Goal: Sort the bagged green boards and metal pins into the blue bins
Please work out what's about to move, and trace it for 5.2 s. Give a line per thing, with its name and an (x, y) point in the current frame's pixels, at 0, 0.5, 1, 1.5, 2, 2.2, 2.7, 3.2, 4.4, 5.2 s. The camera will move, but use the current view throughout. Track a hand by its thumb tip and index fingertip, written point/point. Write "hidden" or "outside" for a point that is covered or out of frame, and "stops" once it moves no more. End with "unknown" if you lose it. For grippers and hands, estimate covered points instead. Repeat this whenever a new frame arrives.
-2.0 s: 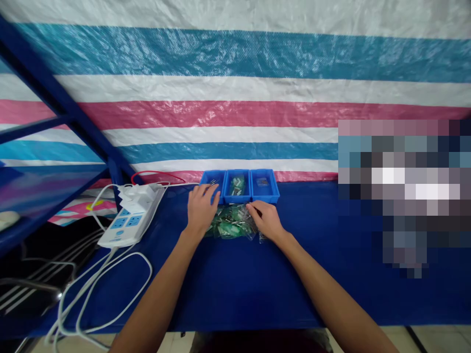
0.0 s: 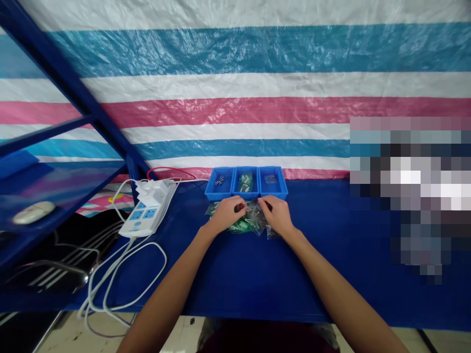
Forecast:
small clear bag of metal pins: (250, 208) (249, 199) (252, 198) (268, 185) stops
left hand: (245, 208)/(245, 212) (240, 197)/(241, 199) (248, 199)/(245, 196) (241, 194)/(241, 200) (253, 210)/(249, 211) (250, 206)/(248, 209) (250, 205)/(249, 208) (246, 200)/(251, 192) (249, 202)/(249, 208) (248, 200)/(253, 198)
right hand: (259, 200)/(257, 205) (255, 202)/(253, 199) (260, 202)/(254, 194) (271, 192)/(267, 188) (266, 201)/(264, 203) (259, 204)/(260, 206) (260, 204)/(259, 207) (257, 204)/(257, 206) (258, 201)/(255, 204) (258, 201)/(260, 211)

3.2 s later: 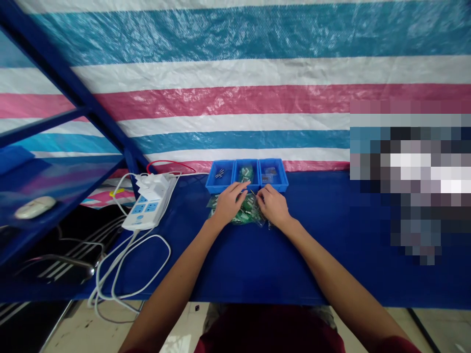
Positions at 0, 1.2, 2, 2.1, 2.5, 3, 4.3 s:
left hand: (247, 192)/(252, 184) (251, 193)/(250, 199) (249, 192)/(254, 190) stops

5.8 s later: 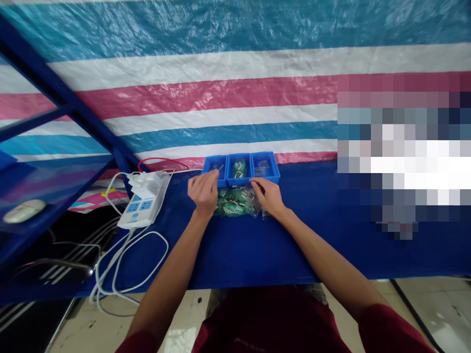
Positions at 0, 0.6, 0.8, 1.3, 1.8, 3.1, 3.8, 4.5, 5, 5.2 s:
left hand: (217, 176)/(219, 174) (219, 181)/(221, 180) (219, 203)/(217, 188) (236, 211)/(231, 190) (241, 204)/(237, 187) (228, 195)/(228, 188) (237, 172)/(238, 172) (241, 186)/(235, 175) (243, 189)/(241, 174) (239, 182)/(241, 178)
right hand: (253, 184)/(248, 183) (257, 181)/(253, 182) (259, 193)/(259, 185) (251, 214)/(256, 187) unknown

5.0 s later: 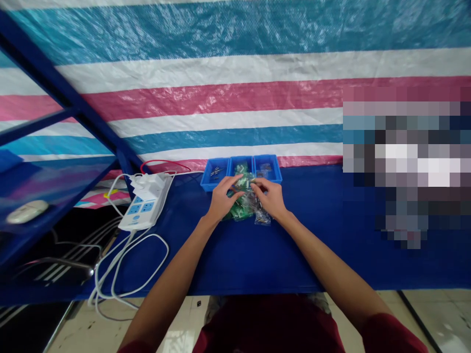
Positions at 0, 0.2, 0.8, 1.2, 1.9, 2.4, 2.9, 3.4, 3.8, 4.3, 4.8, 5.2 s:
green board in clear bag: (245, 182) (246, 184) (246, 186) (246, 188) (246, 186) (246, 187) (245, 187) (246, 187) (242, 173) stops
left hand: (245, 193)/(243, 178) (241, 186)/(243, 182) (242, 190)/(239, 187) (244, 189)/(238, 181) (243, 188)/(236, 180) (244, 191)/(241, 189) (240, 185)/(237, 183) (245, 191)/(242, 186) (234, 168)/(229, 157) (239, 184)/(242, 183) (241, 192)/(242, 194) (240, 192)/(242, 192)
right hand: (252, 185)/(249, 185) (259, 184)/(253, 179) (257, 188)/(251, 182) (259, 191)/(247, 184) (260, 189)/(250, 178) (254, 190)/(250, 194) (255, 192)/(247, 187) (255, 189)/(253, 194) (260, 185)/(253, 187) (262, 187)/(259, 188) (257, 192)/(257, 192) (259, 191)/(258, 193)

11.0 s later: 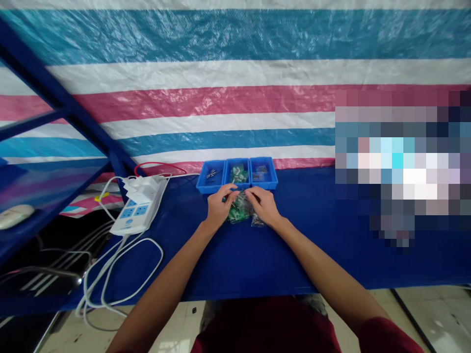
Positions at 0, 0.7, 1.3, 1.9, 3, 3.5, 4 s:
left hand: (238, 192)/(237, 188) (240, 194)/(239, 199) (239, 194)/(239, 196) (235, 190)/(235, 193) (237, 192)/(242, 191) (235, 192)/(241, 191) (238, 193)/(239, 194)
right hand: (247, 193)/(243, 196) (248, 191)/(248, 200) (246, 194)/(251, 205) (251, 189)/(251, 201) (251, 189)/(250, 201) (252, 188)/(251, 200) (247, 194)/(243, 193)

